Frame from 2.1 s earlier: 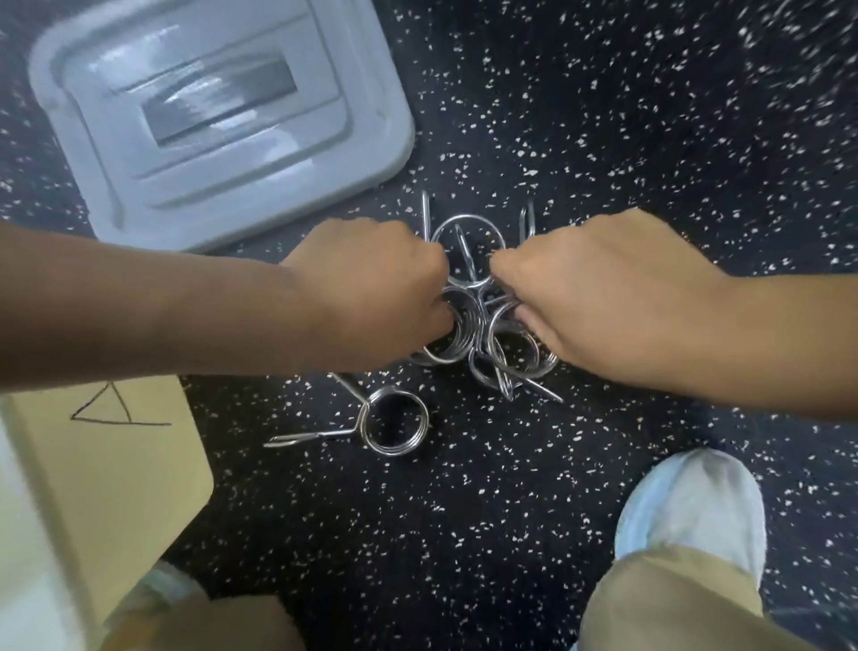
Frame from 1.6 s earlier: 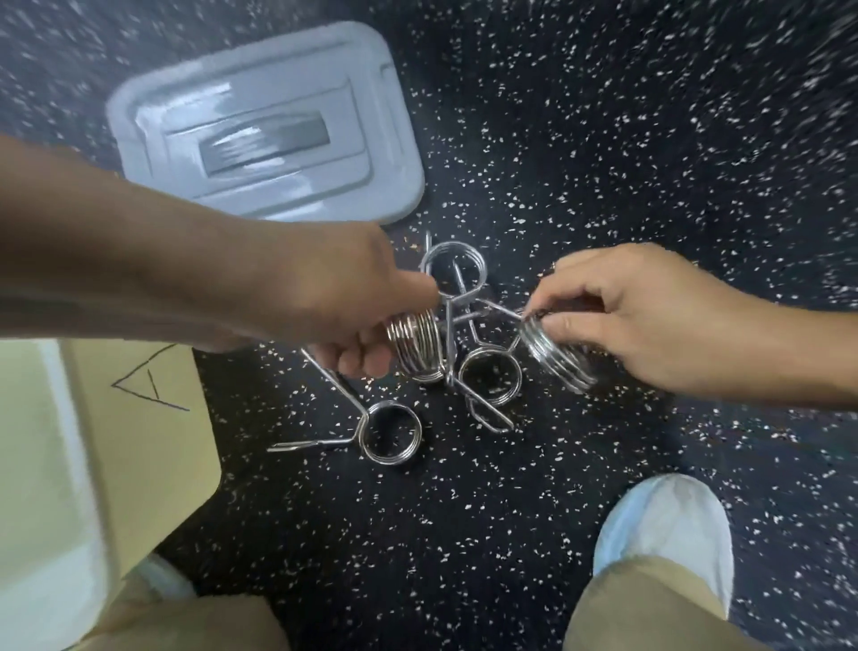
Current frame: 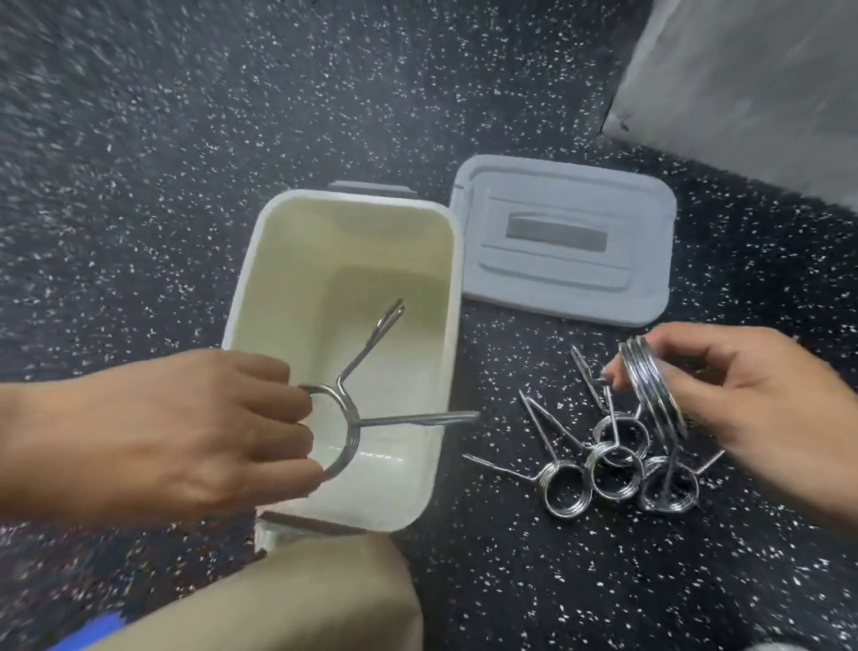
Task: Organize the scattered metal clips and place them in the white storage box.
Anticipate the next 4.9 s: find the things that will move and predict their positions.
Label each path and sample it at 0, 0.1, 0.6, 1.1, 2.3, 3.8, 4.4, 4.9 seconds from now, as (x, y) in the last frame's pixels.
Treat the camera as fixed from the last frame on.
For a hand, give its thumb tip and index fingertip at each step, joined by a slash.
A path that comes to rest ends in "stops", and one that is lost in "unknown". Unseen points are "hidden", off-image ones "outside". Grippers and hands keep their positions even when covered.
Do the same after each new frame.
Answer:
metal spring clip: (346, 416) (316, 407) (299, 403) (332, 408) (325, 412) (388, 431) stops
metal spring clip: (653, 396) (619, 391) (527, 385) (464, 370) (344, 320) (352, 320) stops
left hand: (298, 482)/(276, 476) (282, 453)/(252, 449) (270, 434)/(246, 441) (293, 406)/(287, 429) (360, 441)/(371, 417) (365, 437)/(342, 425) (549, 443)/(484, 440) (556, 469)/(530, 456)
right hand: (622, 365)/(606, 381) (590, 358)/(583, 385) (503, 343)/(514, 381) (442, 321)/(465, 366) (350, 293)/(352, 292) (617, 389)/(648, 430) (665, 435)/(681, 459) (628, 453)/(618, 444)

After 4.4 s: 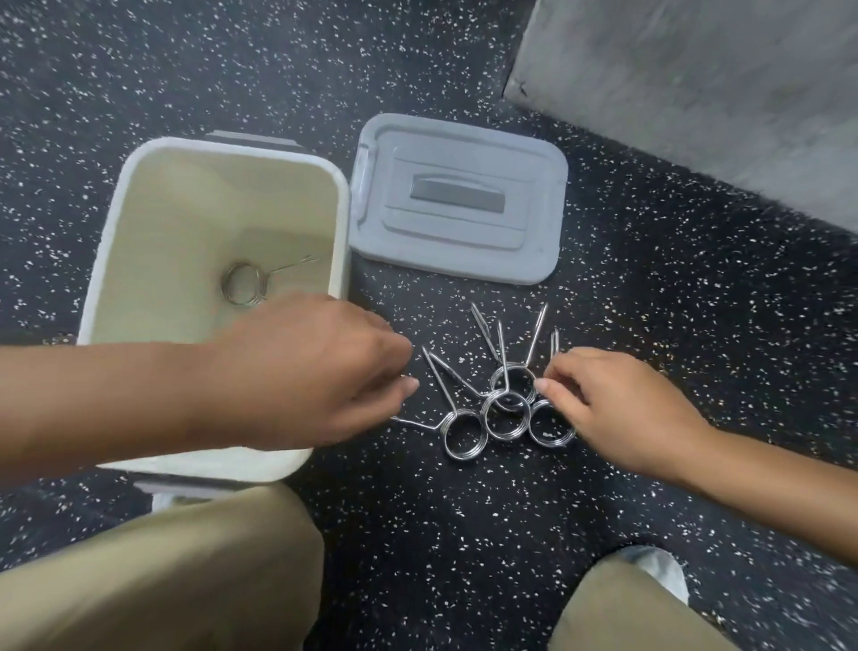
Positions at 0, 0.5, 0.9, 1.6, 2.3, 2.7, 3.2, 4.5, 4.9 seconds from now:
metal spring clip: (457, 428) (461, 431) (458, 427) (440, 406) (242, 390) (196, 377) (244, 374) hidden hidden
metal spring clip: (503, 408) (500, 416) (504, 407) (505, 361) (405, 337) (390, 335) (393, 344) (197, 256) (236, 278)
left hand: (412, 383)/(352, 384) (457, 418)/(435, 408) (450, 415)/(432, 422) (442, 393)/(399, 405) (236, 372)/(207, 367) (199, 349)/(203, 357) (226, 357)/(245, 370) (178, 404)/(173, 399) (196, 403)/(184, 397)
right hand: (536, 376)/(551, 397) (518, 399)/(509, 391) (524, 378)/(518, 389) (515, 350)/(519, 349) (409, 325)/(436, 319) (394, 321)/(425, 330) (396, 330)/(425, 338) (204, 241)/(234, 261) (237, 259)/(251, 271)

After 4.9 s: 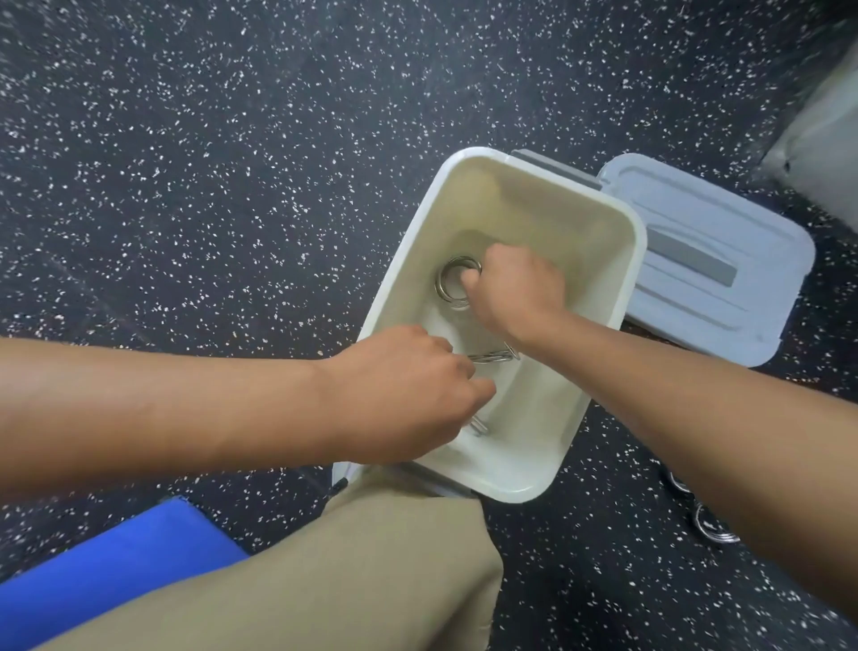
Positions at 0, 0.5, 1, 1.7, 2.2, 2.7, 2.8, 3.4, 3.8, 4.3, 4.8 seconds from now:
metal spring clip: (678, 482) (678, 482) (678, 482) (678, 482) (693, 463) (676, 451) (666, 444) (694, 451) (552, 384) (456, 361) (440, 384)
metal spring clip: (716, 525) (716, 525) (716, 525) (716, 525) (731, 518) (750, 511) (750, 511) (746, 476) (702, 453) (674, 391) (665, 375)
left hand: (453, 405)/(445, 397) (484, 397)/(463, 381) (611, 388)/(578, 363) (739, 449)/(714, 428) (707, 450)/(696, 434) (695, 438)/(679, 419) (687, 432)/(675, 415) (723, 445)/(721, 419) (595, 385)/(568, 356) (430, 330)/(498, 324) (437, 361)/(464, 361)
right hand: (480, 267)/(487, 282) (506, 261)/(521, 287) (644, 276)/(674, 323) (779, 476)/(803, 492) (748, 518)/(733, 482) (768, 498)/(746, 481) (758, 491)/(749, 485) (761, 452)/(751, 455) (709, 426)/(711, 446) (676, 365)/(677, 386) (668, 348)/(669, 371)

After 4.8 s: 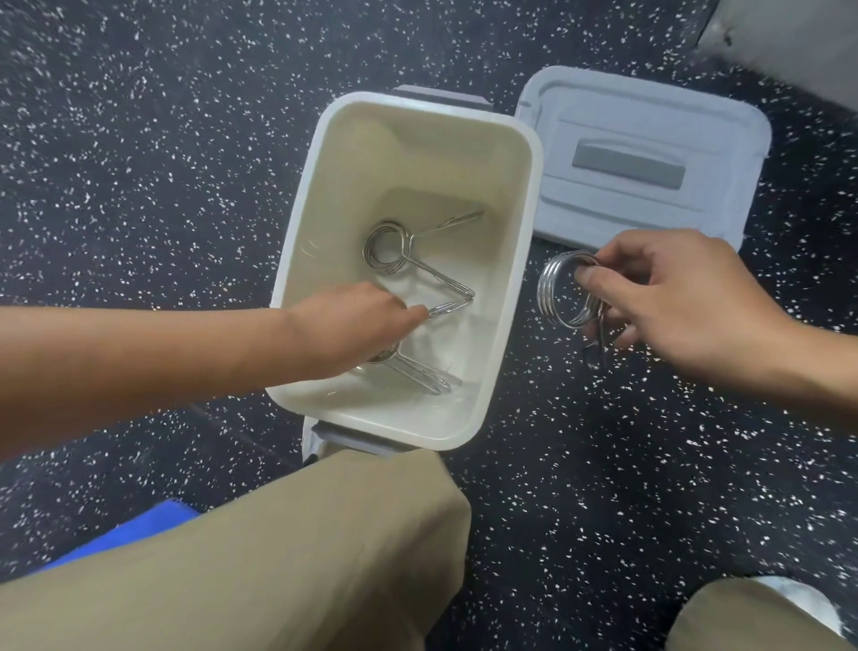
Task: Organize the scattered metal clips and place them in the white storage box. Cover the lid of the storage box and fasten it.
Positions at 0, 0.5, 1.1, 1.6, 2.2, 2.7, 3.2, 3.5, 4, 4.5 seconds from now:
metal spring clip: (576, 291) (551, 176) (373, 208) (383, 241) (411, 213) (419, 229) (412, 224) (416, 239) (420, 244) (394, 248)
gray plastic box lid: (630, 165) (630, 165) (630, 165) (630, 165) (630, 165) (630, 165) (630, 167) (645, 179) (685, 202) (698, 199)
left hand: (373, 326)/(402, 321) (379, 315)/(388, 318) (370, 345)/(369, 338) (373, 341)/(371, 334) (410, 334)/(384, 322) (387, 207)/(416, 206) (386, 204)/(394, 203) (394, 232)/(394, 235) (407, 263)/(401, 259) (378, 264)/(353, 282)
right hand: (578, 262)/(585, 287) (553, 135)/(566, 171) (384, 187)/(403, 196) (387, 210)/(409, 228) (496, 122)/(492, 152) (620, 164)/(620, 156) (615, 157)/(636, 138) (624, 168)/(644, 145) (681, 184)/(728, 170) (707, 154)/(763, 197)

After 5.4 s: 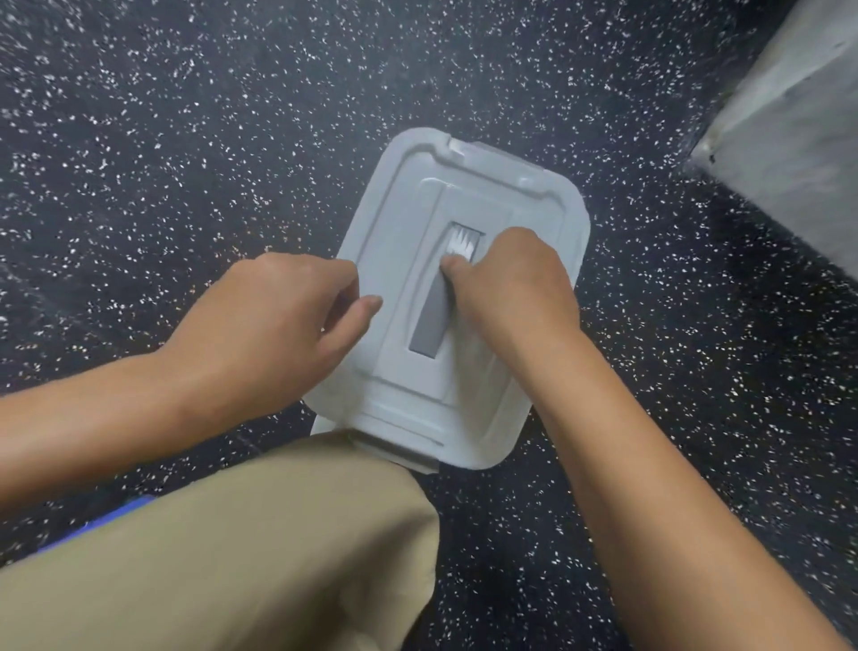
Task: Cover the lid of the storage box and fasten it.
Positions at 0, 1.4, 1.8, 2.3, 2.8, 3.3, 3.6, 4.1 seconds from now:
gray plastic box lid: (448, 293) (451, 299) (452, 300) (452, 299) (461, 297) (482, 288) stops
left hand: (376, 295)/(338, 322) (368, 444)/(438, 434) (383, 441)/(444, 444) (397, 418)/(429, 393) (511, 376)/(476, 338) (521, 364)/(484, 335) (512, 361)/(476, 338) (531, 357)/(490, 335)
right hand: (451, 249)/(479, 274) (474, 187)/(499, 152) (472, 187)/(498, 150) (473, 184)/(514, 158) (474, 186)/(514, 158) (483, 189)/(514, 154) (486, 202)/(516, 147) (533, 278)/(546, 207)

